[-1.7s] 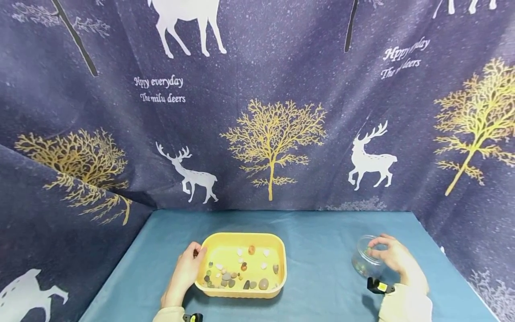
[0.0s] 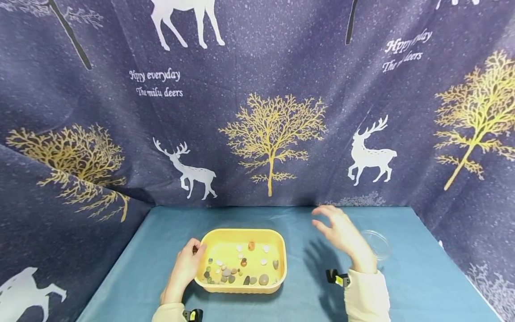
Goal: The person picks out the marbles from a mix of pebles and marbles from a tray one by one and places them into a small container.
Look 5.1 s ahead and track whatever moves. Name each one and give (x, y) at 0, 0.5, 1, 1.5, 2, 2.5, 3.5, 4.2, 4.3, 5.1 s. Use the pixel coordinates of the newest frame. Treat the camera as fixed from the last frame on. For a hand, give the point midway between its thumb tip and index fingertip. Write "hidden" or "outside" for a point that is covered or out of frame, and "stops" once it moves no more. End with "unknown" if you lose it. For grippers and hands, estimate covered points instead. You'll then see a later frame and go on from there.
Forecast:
blue glass marble: (210, 260) (210, 260) (210, 260) (210, 260) (210, 260) hidden hidden (234, 240) (241, 239) (296, 230)
right hand: (313, 219) (266, 231) (223, 235) (218, 257) (216, 260) (214, 262) (212, 258) (234, 243) (241, 241) (296, 233)

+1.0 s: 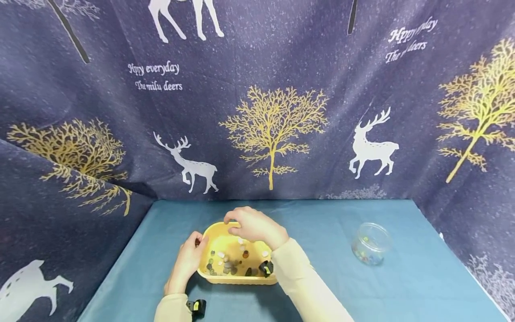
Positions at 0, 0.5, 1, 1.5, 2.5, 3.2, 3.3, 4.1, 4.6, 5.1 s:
blue glass marble: (212, 253) (212, 253) (212, 253) hidden hidden (236, 234) (242, 232) (296, 224) (342, 221) (371, 225)
right hand: (225, 229) (220, 250) (218, 254) (216, 255) (214, 251) (236, 237) (242, 235) (297, 226) (341, 223) (372, 228)

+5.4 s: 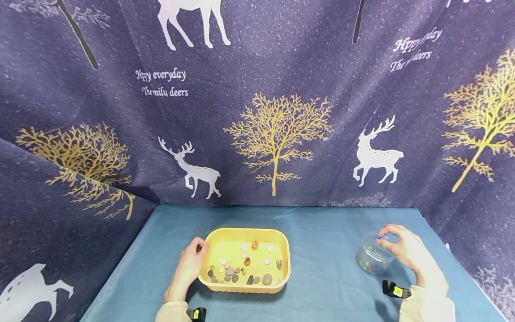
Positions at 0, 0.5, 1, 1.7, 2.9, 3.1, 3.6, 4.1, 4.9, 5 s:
green swirl glass marble: (212, 267) (212, 267) (212, 267) (212, 267) (212, 267) (212, 267) (212, 267) (221, 261) (234, 251) (237, 250)
right hand: (378, 241) (375, 247) (374, 248) (385, 229) (254, 242) (239, 247) (215, 262) (213, 268) (230, 256) (233, 255)

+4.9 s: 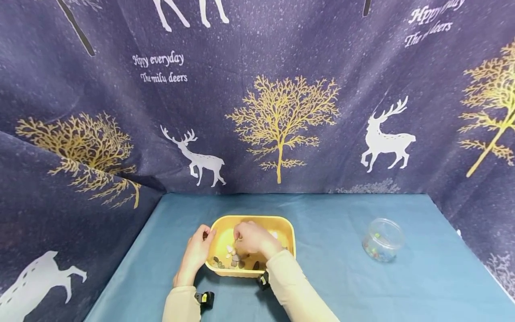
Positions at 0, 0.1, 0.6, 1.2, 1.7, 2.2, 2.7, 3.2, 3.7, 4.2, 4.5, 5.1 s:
green swirl glass marble: (239, 240) (242, 238) (260, 230) (312, 221) (345, 221) (375, 223) (380, 231) (381, 230) (379, 232) hidden hidden hidden
right hand: (236, 244) (238, 243) (257, 234) (310, 223) (345, 225) (375, 227) (381, 235) (384, 235) (380, 236) (380, 231) (383, 223) (303, 223)

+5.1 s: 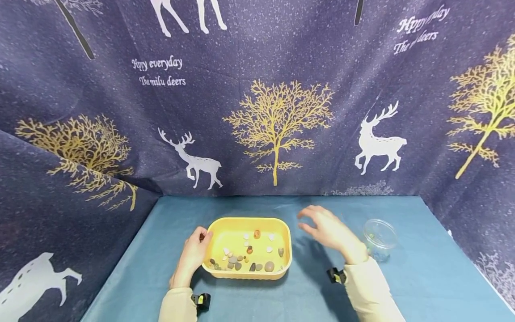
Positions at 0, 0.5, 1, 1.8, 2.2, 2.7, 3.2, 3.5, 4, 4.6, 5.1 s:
clear grayish glass marble: (216, 266) (216, 266) (216, 266) hidden hidden (233, 251) (251, 248) (277, 236) (328, 217) (370, 216) (380, 219)
right hand: (298, 223) (251, 227) (221, 246) (217, 265) (219, 259) (234, 254) (252, 248) (276, 239) (326, 219) (370, 217) (379, 220)

